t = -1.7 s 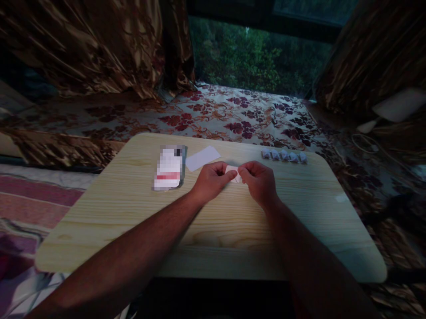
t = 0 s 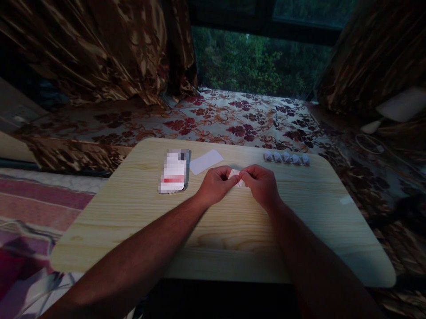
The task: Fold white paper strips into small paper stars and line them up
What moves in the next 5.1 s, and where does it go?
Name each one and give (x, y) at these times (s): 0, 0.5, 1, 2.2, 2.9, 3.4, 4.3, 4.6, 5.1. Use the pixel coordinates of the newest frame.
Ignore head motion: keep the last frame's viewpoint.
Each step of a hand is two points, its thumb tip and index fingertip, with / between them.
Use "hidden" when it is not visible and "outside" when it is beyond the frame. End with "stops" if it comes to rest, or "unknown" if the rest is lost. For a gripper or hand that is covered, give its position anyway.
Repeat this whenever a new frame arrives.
right hand: (242, 173)/(241, 176) (242, 174)/(241, 177) (242, 173)/(242, 177) (240, 178)/(239, 176) (238, 181)/(239, 180) (242, 174)/(241, 176) stops

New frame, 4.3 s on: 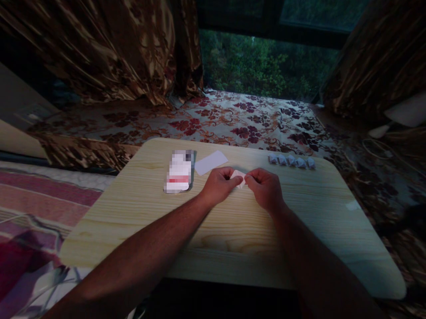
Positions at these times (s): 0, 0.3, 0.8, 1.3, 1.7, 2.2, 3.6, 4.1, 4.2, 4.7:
left hand: (244, 178)/(239, 183) (243, 178)/(239, 183) (243, 180)/(238, 184) (243, 181)/(239, 185) (244, 181)/(244, 173) (238, 174)/(232, 169) (239, 176)/(238, 171) (239, 177)/(236, 172) (239, 177)/(237, 171) (240, 179)/(239, 174)

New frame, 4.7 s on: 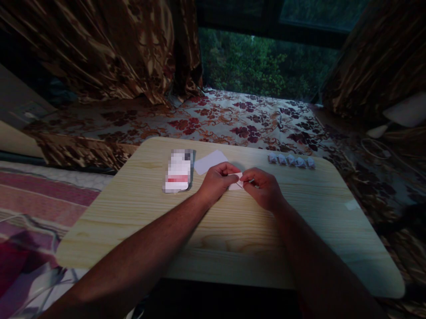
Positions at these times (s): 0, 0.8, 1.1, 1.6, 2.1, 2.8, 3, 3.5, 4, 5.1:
left hand: (240, 178)/(239, 173) (241, 183)/(239, 173) (242, 184)/(239, 173) (242, 184)/(238, 173) (244, 184)/(241, 177) (245, 182)/(243, 179) (245, 180)/(242, 181) (241, 173)/(239, 177) stops

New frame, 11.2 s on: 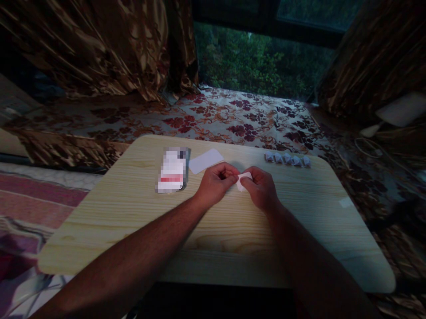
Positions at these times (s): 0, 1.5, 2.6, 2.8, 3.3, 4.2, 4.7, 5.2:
folded white paper: (244, 181) (243, 182) (241, 175) (240, 178) (231, 168) stops
left hand: (240, 177)/(239, 176) (239, 179)/(237, 175) (237, 176)/(237, 171) (239, 176)/(238, 173) (235, 174)/(232, 170) (237, 177)/(234, 176) (237, 177)/(236, 181) (236, 176)/(235, 180)
right hand: (242, 180)/(242, 182) (241, 180)/(241, 182) (245, 173)/(242, 172) (243, 175)/(240, 172) (245, 172)/(247, 171) (241, 175)/(243, 176) (241, 175)/(242, 175) (241, 178)/(240, 177)

